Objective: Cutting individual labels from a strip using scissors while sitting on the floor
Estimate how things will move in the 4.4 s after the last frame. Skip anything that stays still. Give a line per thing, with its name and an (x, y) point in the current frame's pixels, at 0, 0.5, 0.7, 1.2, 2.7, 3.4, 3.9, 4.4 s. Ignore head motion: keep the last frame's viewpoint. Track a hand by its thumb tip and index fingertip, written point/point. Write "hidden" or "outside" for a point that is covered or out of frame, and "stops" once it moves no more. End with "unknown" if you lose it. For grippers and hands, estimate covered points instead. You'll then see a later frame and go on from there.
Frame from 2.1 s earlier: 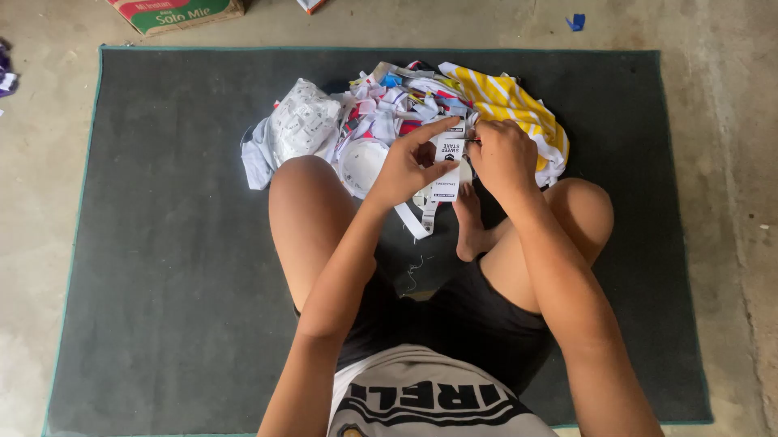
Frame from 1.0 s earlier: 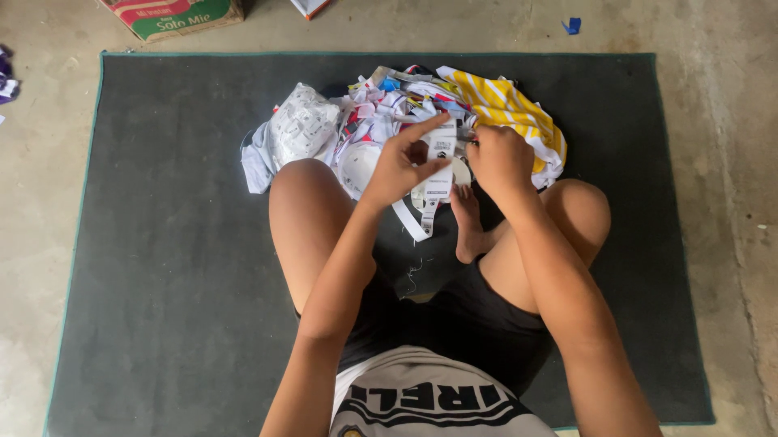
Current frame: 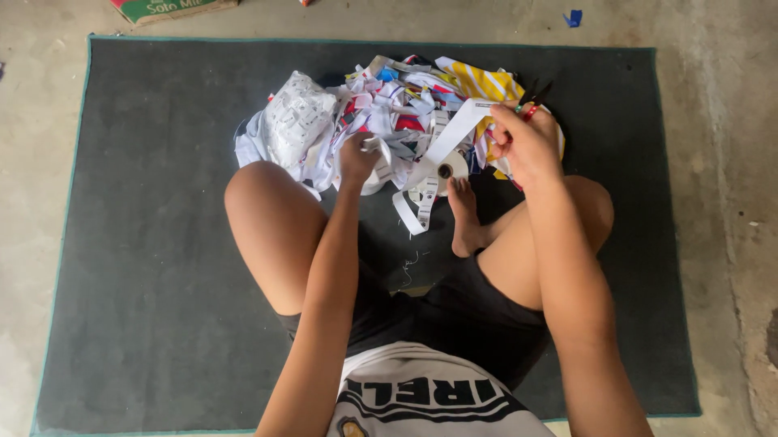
small scissors with red handle: (531, 102) (523, 106) (509, 106) (458, 134) stops
white printed label strip: (452, 134) (446, 135) (439, 129) (401, 144) (433, 163) stops
left hand: (378, 152)/(373, 134) (392, 136)/(383, 119) (445, 120)/(448, 103) (400, 122)/(396, 95) (438, 154)/(445, 111) stops
right hand: (489, 108)/(494, 112) (484, 110)/(486, 114) (473, 110)/(477, 113) (444, 145)/(451, 135) (458, 140)/(467, 141) stops

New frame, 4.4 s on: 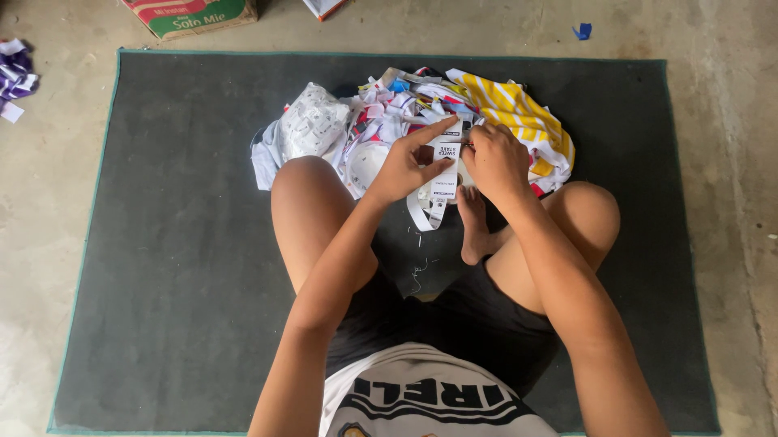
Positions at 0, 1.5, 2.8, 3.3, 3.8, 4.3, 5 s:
small scissors with red handle: (464, 143) (464, 143) (488, 127) (518, 118) (511, 118) (492, 125) (472, 135)
white printed label strip: (445, 169) (445, 169) (450, 139) (456, 150) (450, 150) (445, 143) (425, 151)
cut white label: hidden hidden (446, 176) (404, 147) (377, 147) hidden hidden
left hand: (450, 162)/(456, 118) (451, 163)/(456, 118) (453, 168)/(459, 124) (407, 152)/(404, 118) (380, 153)/(380, 133) (436, 147)/(436, 117) (429, 146)/(422, 102)
right hand: (467, 147)/(478, 148) (469, 146)/(476, 146) (461, 141)/(462, 140) (483, 122)/(488, 125) (479, 123)/(484, 124) (464, 131)/(470, 133) (464, 145)/(473, 132)

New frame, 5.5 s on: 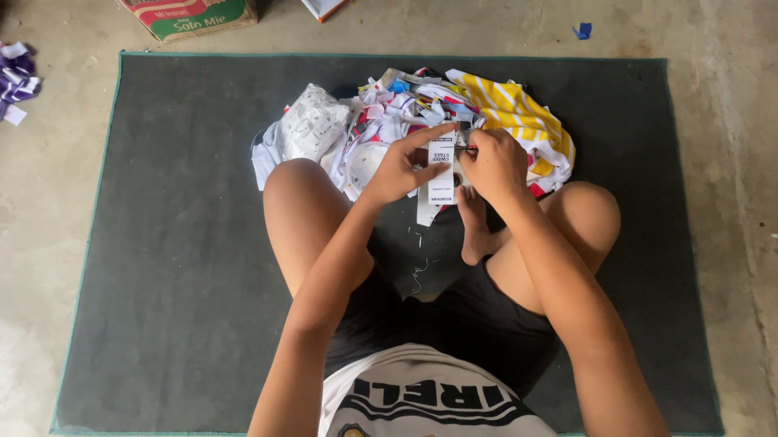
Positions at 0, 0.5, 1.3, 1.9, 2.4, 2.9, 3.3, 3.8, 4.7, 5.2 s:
small scissors with red handle: (466, 147) (464, 148) (462, 148) (461, 149) (461, 150) (462, 146) (483, 130) (516, 120) (508, 125) (459, 152)
white printed label strip: (440, 169) (443, 170) (444, 170) (445, 170) (445, 170) (444, 136) (449, 140) (460, 164) (455, 165) (439, 148)
cut white label: hidden hidden hidden hidden hidden (441, 175) (445, 178) (414, 157) (381, 157) hidden
left hand: (448, 166)/(453, 123) (447, 168)/(455, 125) (449, 168)/(456, 124) (450, 169)/(457, 125) (450, 170)/(457, 126) (448, 163)/(449, 117) (454, 169)/(458, 120) (415, 149)/(414, 116) (387, 160)/(379, 145) (429, 148)/(425, 102)
right hand: (465, 152)/(476, 152) (468, 151)/(471, 149) (469, 150)/(471, 148) (467, 150)/(468, 148) (468, 151)/(467, 149) (466, 150)/(471, 147) (456, 139)/(459, 143) (482, 119)/(487, 124) (476, 120)/(483, 126) (441, 167)/(445, 166)

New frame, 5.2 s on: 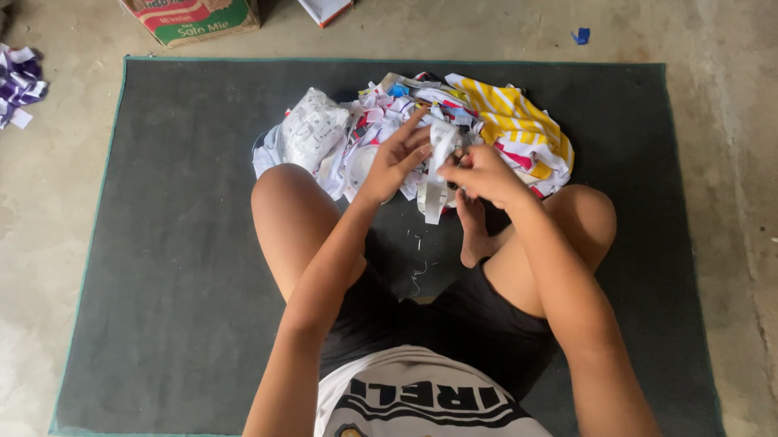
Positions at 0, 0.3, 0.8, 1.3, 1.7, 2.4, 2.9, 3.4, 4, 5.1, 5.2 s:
white printed label strip: (440, 152) (430, 149) (419, 149) (436, 167) (434, 170) (442, 173) stops
left hand: (430, 151)/(426, 106) (418, 144)/(412, 106) (421, 148)/(409, 107) (443, 172)/(442, 123) (442, 174)/(442, 122) (451, 173)/(451, 128) stops
right hand: (442, 170)/(447, 169) (435, 169)/(441, 167) (433, 177)/(439, 171) (474, 121)/(472, 159) (483, 126)/(489, 146) (469, 128)/(474, 153) stops

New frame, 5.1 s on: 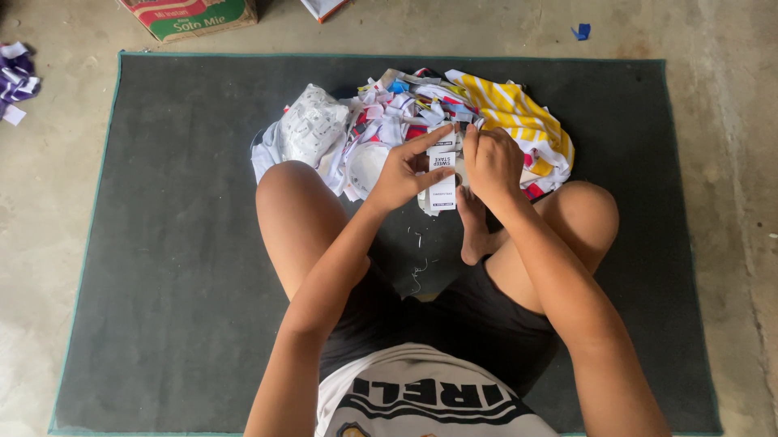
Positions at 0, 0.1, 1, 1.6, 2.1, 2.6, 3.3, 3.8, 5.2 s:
small scissors with red handle: (459, 151) (460, 150) (458, 151) (457, 153) (457, 152) (470, 142) (494, 122) (496, 123) (477, 140)
white printed label strip: (442, 171) (443, 171) (443, 172) (444, 172) (444, 171) (445, 138) (449, 169) (447, 170) (428, 154)
cut white label: hidden hidden hidden hidden hidden (441, 179) (413, 154) (385, 154) hidden
left hand: (451, 173)/(450, 125) (451, 173)/(450, 126) (453, 173)/(452, 126) (454, 173)/(453, 127) (454, 173)/(452, 126) (447, 170)/(444, 119) (420, 158)/(412, 118) (382, 158)/(383, 144) (432, 157)/(418, 103)
right hand: (470, 126)/(472, 154) (470, 125)/(472, 154) (466, 126)/(469, 152) (463, 127)/(468, 152) (462, 128)/(468, 151) (483, 111)/(470, 155) (463, 129)/(466, 131) (464, 129)/(468, 131) (491, 112)/(469, 145)

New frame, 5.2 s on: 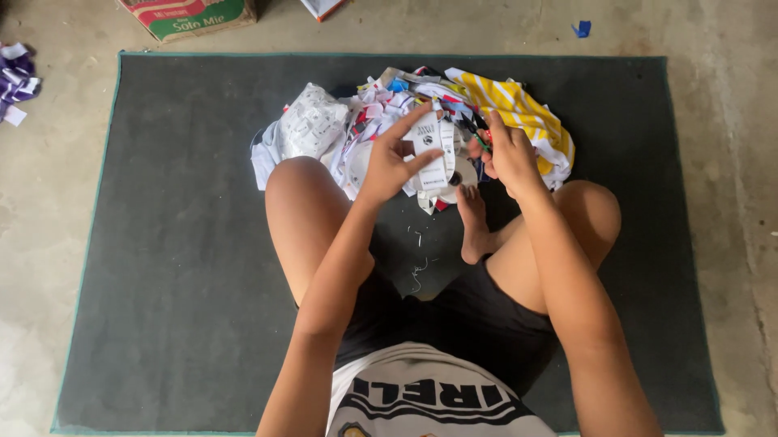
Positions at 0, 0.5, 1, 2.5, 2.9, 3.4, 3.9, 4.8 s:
small scissors with red handle: (479, 137) (478, 123) (479, 130) (468, 144) (465, 147) stops
white printed label strip: (429, 152) (436, 151) (432, 152) (439, 167) stops
left hand: (434, 155)/(420, 101) (447, 169)/(438, 106) (431, 141)/(437, 118) (451, 163)/(452, 123) (453, 165)/(453, 120) (452, 166)/(452, 116) (451, 165)/(450, 114) (449, 167)/(445, 114)
right hand: (493, 109)/(471, 143) (495, 109)/(484, 150) (496, 110)/(488, 152) (481, 119)/(489, 149) (476, 124)/(486, 153) stops

